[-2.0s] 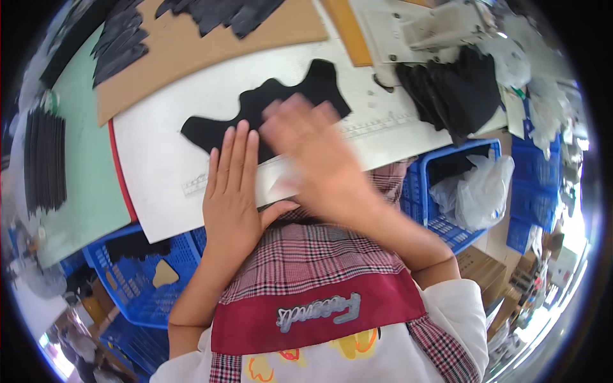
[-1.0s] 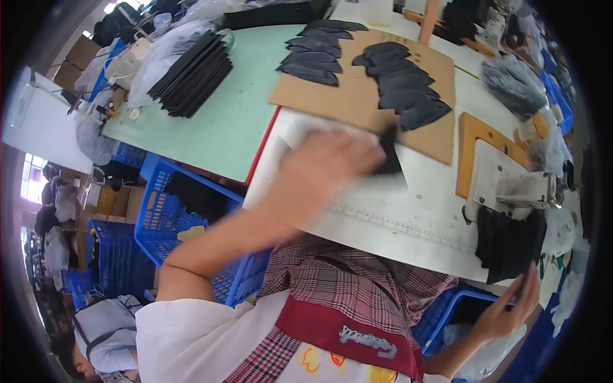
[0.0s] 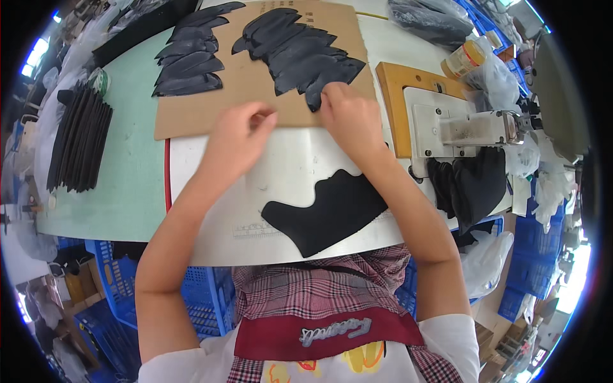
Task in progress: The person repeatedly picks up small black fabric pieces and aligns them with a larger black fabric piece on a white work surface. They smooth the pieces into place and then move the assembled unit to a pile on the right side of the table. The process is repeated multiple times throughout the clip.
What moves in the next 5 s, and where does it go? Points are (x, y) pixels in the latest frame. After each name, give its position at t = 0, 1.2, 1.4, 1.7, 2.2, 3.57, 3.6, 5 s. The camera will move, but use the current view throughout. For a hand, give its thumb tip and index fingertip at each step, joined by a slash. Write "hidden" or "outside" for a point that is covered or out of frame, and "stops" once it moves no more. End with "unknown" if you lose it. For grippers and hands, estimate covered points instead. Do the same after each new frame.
small black fabric strip: (324, 88) (328, 83) (330, 83) (328, 86) (328, 85) (324, 157) (324, 154) (356, 79)
small black fabric strip: hidden hidden (328, 88) (328, 91) (325, 90) (323, 171) (322, 169) (315, 76)
left hand: (272, 117)/(269, 114) (284, 87)/(292, 83) (309, 95)/(311, 90) (322, 95)/(318, 87) (318, 104)/(316, 91) (318, 185)/(315, 169) (316, 182)/(314, 166) (296, 76)/(293, 83)
right hand: (322, 108)/(329, 98) (333, 97)/(335, 94) (342, 83)/(344, 80) (332, 81)/(335, 81) (334, 80)/(335, 80) (341, 159)/(335, 158) (341, 155)/(335, 155) (385, 95)/(377, 94)

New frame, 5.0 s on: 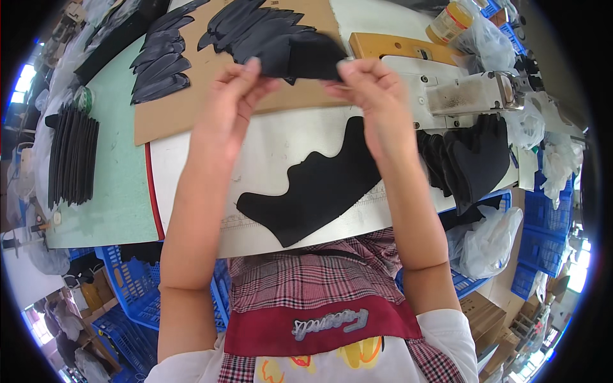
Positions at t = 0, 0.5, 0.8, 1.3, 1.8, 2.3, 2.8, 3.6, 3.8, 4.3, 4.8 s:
large black fabric piece: (316, 190) (316, 190) (316, 190) (300, 164) (293, 161) stops
small black fabric strip: (318, 55) (386, 80) (371, 112) (371, 175) (333, 196) (299, 179) (302, 179) (301, 182) (301, 180) (296, 187) (296, 187)
small black fabric strip: (275, 59) (239, 78) (233, 83) stops
left hand: (252, 63)/(251, 70) (207, 85)/(203, 83) (234, 118)/(216, 99) (297, 198)/(291, 143) (291, 220)/(290, 215) (262, 188)/(252, 187) (270, 198)/(260, 190) (271, 199)/(259, 179) (271, 199)/(259, 180) (339, 230)/(319, 166) (301, 254)/(271, 189)
right hand: (349, 66)/(343, 67) (409, 74)/(402, 76) (372, 109)/(376, 106) (381, 176)/(383, 159) (377, 185)/(380, 174) (342, 157)/(346, 148) (344, 162)/(347, 150) (342, 162)/(347, 151) (341, 162)/(348, 152) (341, 161)/(355, 151) (325, 198)/(345, 153)

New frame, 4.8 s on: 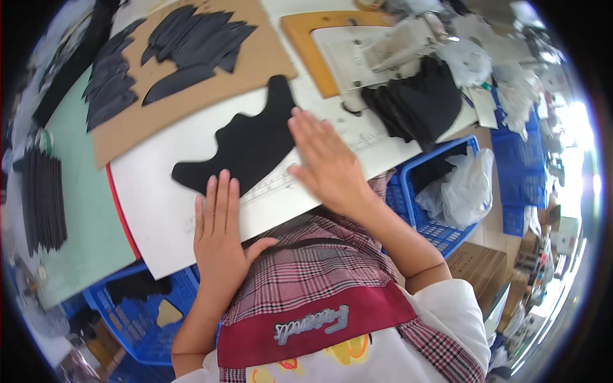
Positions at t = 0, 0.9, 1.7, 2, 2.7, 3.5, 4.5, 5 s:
large black fabric piece: (249, 146) (423, 94) stops
large black fabric piece: hidden hidden (271, 183) (271, 183) (262, 148) (251, 148) stops
small black fabric strip: (178, 83) (178, 83) (178, 83) (179, 85) (325, 98) (256, 159) (261, 168) (261, 169)
right hand: (286, 178)/(293, 128) (429, 119)/(427, 103) (226, 139)/(227, 113) (229, 100)/(233, 88) (333, 107)/(324, 96) (304, 134)/(300, 123) (301, 143)/(299, 125) (302, 143)/(299, 128)

